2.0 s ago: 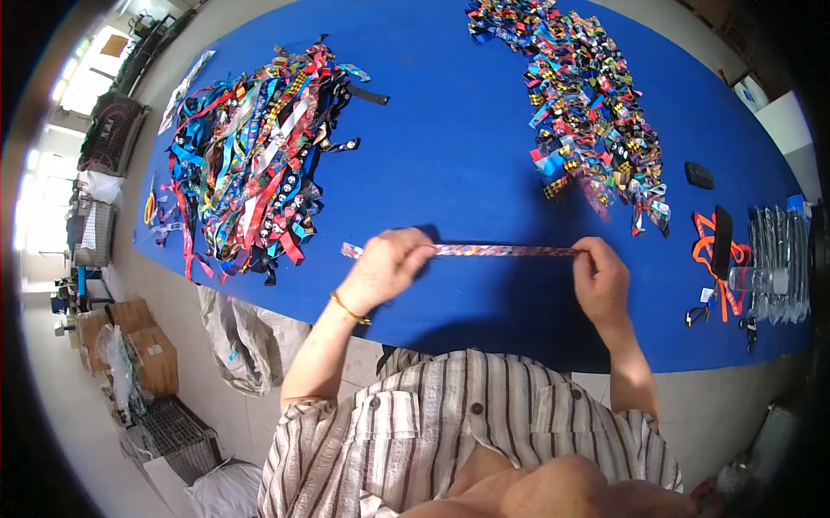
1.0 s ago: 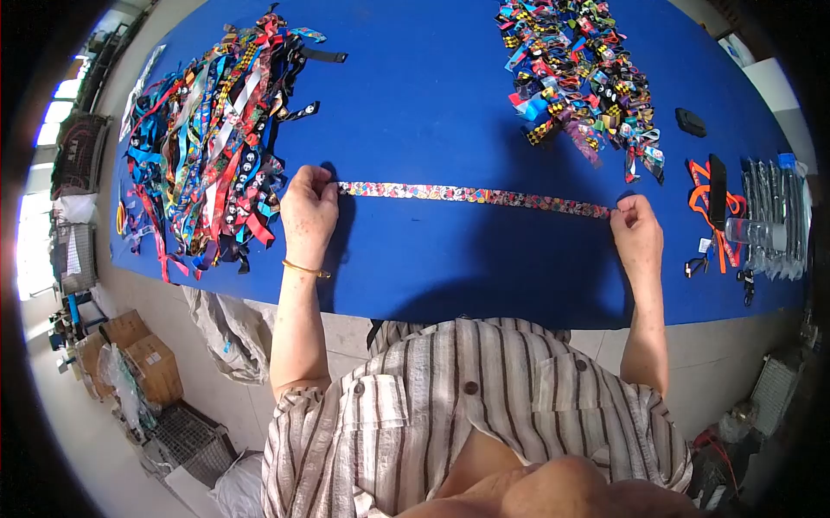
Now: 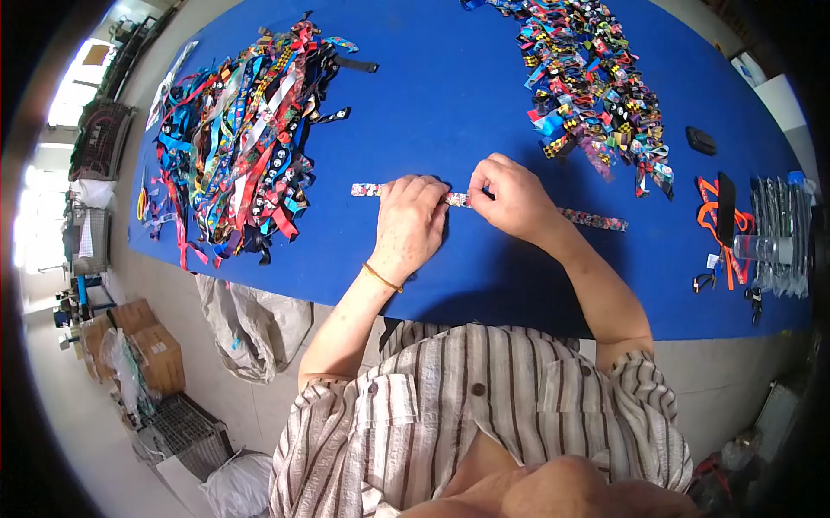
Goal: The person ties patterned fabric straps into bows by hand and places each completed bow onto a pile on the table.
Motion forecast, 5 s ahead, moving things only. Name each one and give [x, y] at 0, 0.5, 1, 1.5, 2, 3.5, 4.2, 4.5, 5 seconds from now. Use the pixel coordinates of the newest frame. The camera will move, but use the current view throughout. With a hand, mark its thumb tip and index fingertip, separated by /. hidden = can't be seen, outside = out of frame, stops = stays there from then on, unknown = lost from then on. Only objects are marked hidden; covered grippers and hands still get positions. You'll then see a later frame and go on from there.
patterned fabric strap with red backing: [464, 201] [467, 198] [469, 171] [505, 155] [494, 159] [496, 182] [469, 158] [470, 158] [495, 168]
left hand: [441, 206]/[445, 191] [442, 203]/[454, 181] [453, 176]/[454, 162] [496, 153]/[499, 156] [486, 156]/[483, 159] [497, 171]/[495, 171] [444, 133]/[453, 137] [451, 136]/[460, 138] [486, 170]/[492, 170]
right hand: [474, 193]/[482, 190] [476, 192]/[486, 187] [485, 174]/[488, 172] [521, 152]/[520, 144] [507, 155]/[508, 147] [502, 164]/[501, 159] [500, 171]/[503, 155] [505, 165]/[507, 164] [506, 161]/[498, 158]

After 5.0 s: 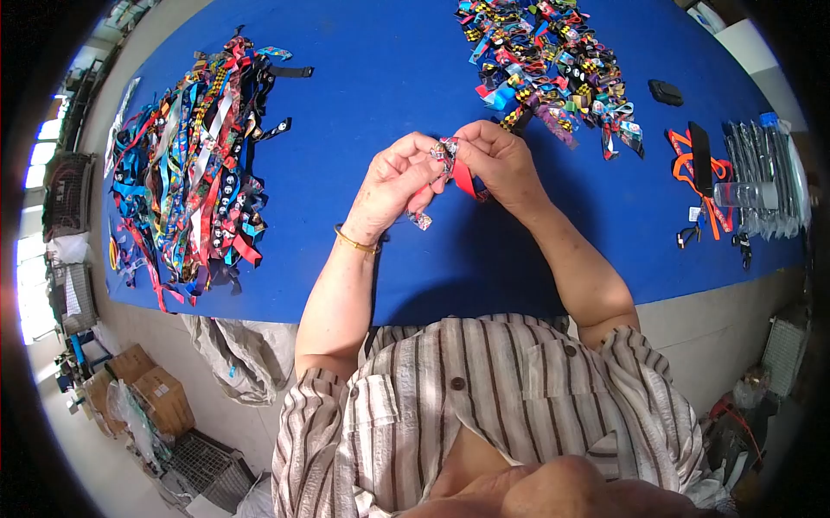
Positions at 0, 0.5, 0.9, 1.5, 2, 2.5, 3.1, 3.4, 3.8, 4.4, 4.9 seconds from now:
left hand: [435, 160]/[442, 158] [436, 156]/[441, 155] [442, 161]/[445, 163] [439, 155]/[445, 152] [424, 142]/[430, 139] [403, 134]/[410, 129] [394, 137]/[404, 130] [398, 137]/[406, 132] [395, 134]/[407, 129] [415, 141]/[410, 140] [413, 144]/[425, 139]
right hand: [457, 146]/[448, 143] [456, 142]/[441, 141] [457, 142]/[445, 136] [458, 143]/[451, 128] [455, 152]/[454, 148] [470, 132]/[475, 113] [463, 140]/[456, 129] [462, 140]/[459, 142] [467, 132]/[469, 139] [454, 153]/[446, 148] [452, 150]/[449, 131]

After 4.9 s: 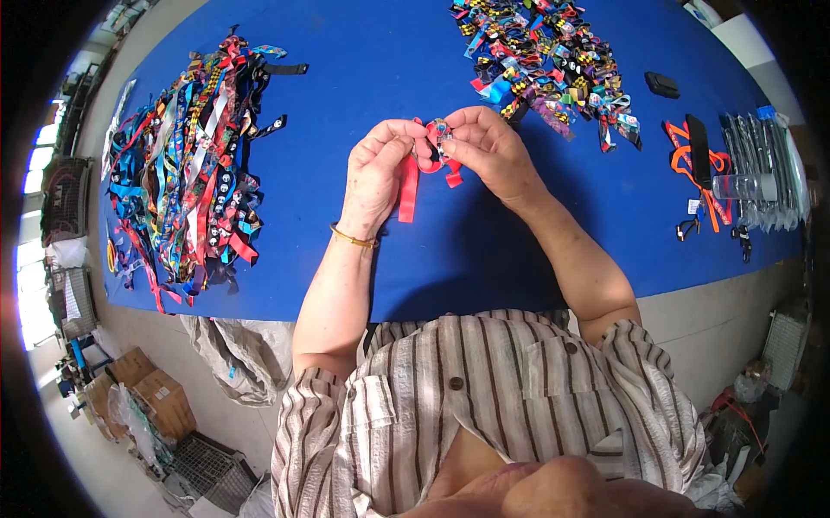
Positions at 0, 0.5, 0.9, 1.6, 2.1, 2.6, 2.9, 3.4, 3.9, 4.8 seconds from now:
patterned fabric strap with red backing: [431, 145] [434, 159] [438, 162] [432, 155] [432, 153] [429, 155] [434, 157] [424, 156] [430, 157] [431, 161]
left hand: [409, 137]/[420, 132] [436, 156]/[442, 144] [443, 161]/[441, 149] [436, 151]/[423, 147] [434, 149]/[426, 144] [431, 148]/[424, 145] [438, 155]/[429, 156] [422, 150]/[412, 149] [429, 155]/[410, 159] [428, 160]/[408, 161]
right hand: [447, 143]/[445, 124] [447, 163]/[443, 127] [453, 149]/[446, 130] [447, 143]/[446, 142] [444, 142]/[442, 138] [441, 146]/[440, 144] [448, 139]/[450, 136] [443, 163]/[449, 159] [452, 161]/[448, 146] [448, 170]/[442, 148]

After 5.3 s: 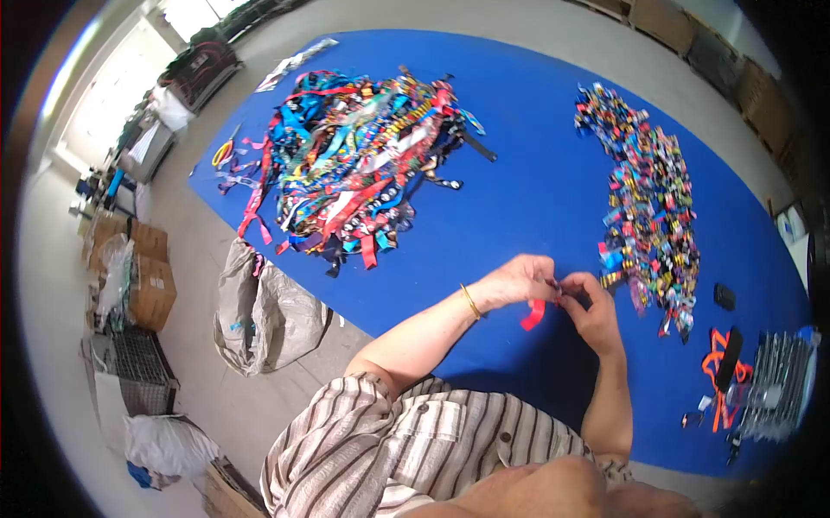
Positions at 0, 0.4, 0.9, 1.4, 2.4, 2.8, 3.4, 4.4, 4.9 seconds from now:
patterned fabric strap with red backing: [549, 295] [553, 295] [551, 297] [554, 291] [564, 295] [566, 298] [579, 281] [577, 279] [569, 283]
left hand: [555, 296]/[545, 289] [561, 296]/[546, 291] [561, 299]/[541, 293] [548, 294]/[543, 287] [557, 299]/[561, 294] [559, 301]/[565, 296] [567, 291]/[567, 287] [561, 261]/[567, 254] [562, 271]/[563, 266]
right hand: [564, 297]/[566, 287] [563, 295]/[564, 285] [561, 295]/[566, 288] [559, 293]/[566, 285] [569, 284]/[566, 289] [572, 286]/[567, 289] [601, 269]/[595, 273] [595, 273]/[593, 273] [584, 274]/[579, 275]

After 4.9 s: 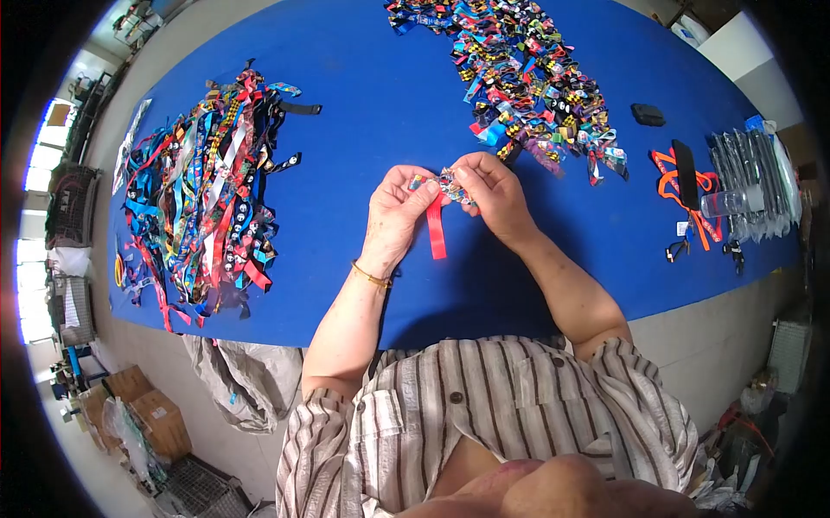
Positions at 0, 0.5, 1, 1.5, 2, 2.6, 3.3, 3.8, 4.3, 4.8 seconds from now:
left hand: [431, 181]/[431, 175] [433, 184]/[431, 177] [438, 188]/[435, 183] [437, 190]/[431, 175] [439, 192]/[431, 172] [416, 174]/[423, 176] [429, 181]/[423, 179] stops

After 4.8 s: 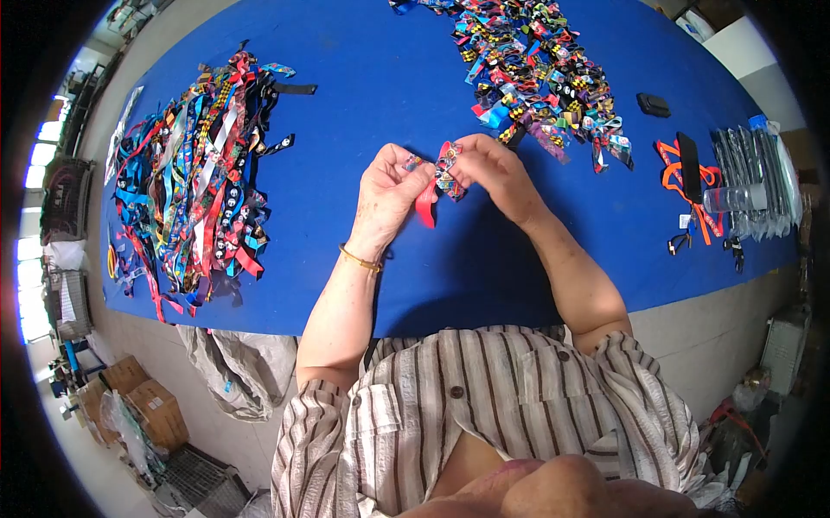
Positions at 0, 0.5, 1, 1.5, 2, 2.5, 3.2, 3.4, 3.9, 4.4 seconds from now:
patterned fabric strap with red backing: [442, 175] [434, 177] [424, 178] [431, 182] stops
left hand: [429, 164]/[417, 166] [424, 164]/[413, 160] [385, 162]/[394, 148] [408, 194]/[427, 170] [416, 199]/[429, 177] [426, 208]/[429, 169] stops
right hand: [456, 157]/[454, 153] [439, 185]/[454, 169] [455, 154]/[461, 153] [416, 154]/[417, 149] [414, 151]/[421, 150] [444, 173]/[457, 169] [461, 173]/[462, 167] [459, 175]/[456, 164] [453, 173]/[457, 167] [451, 172]/[457, 168]

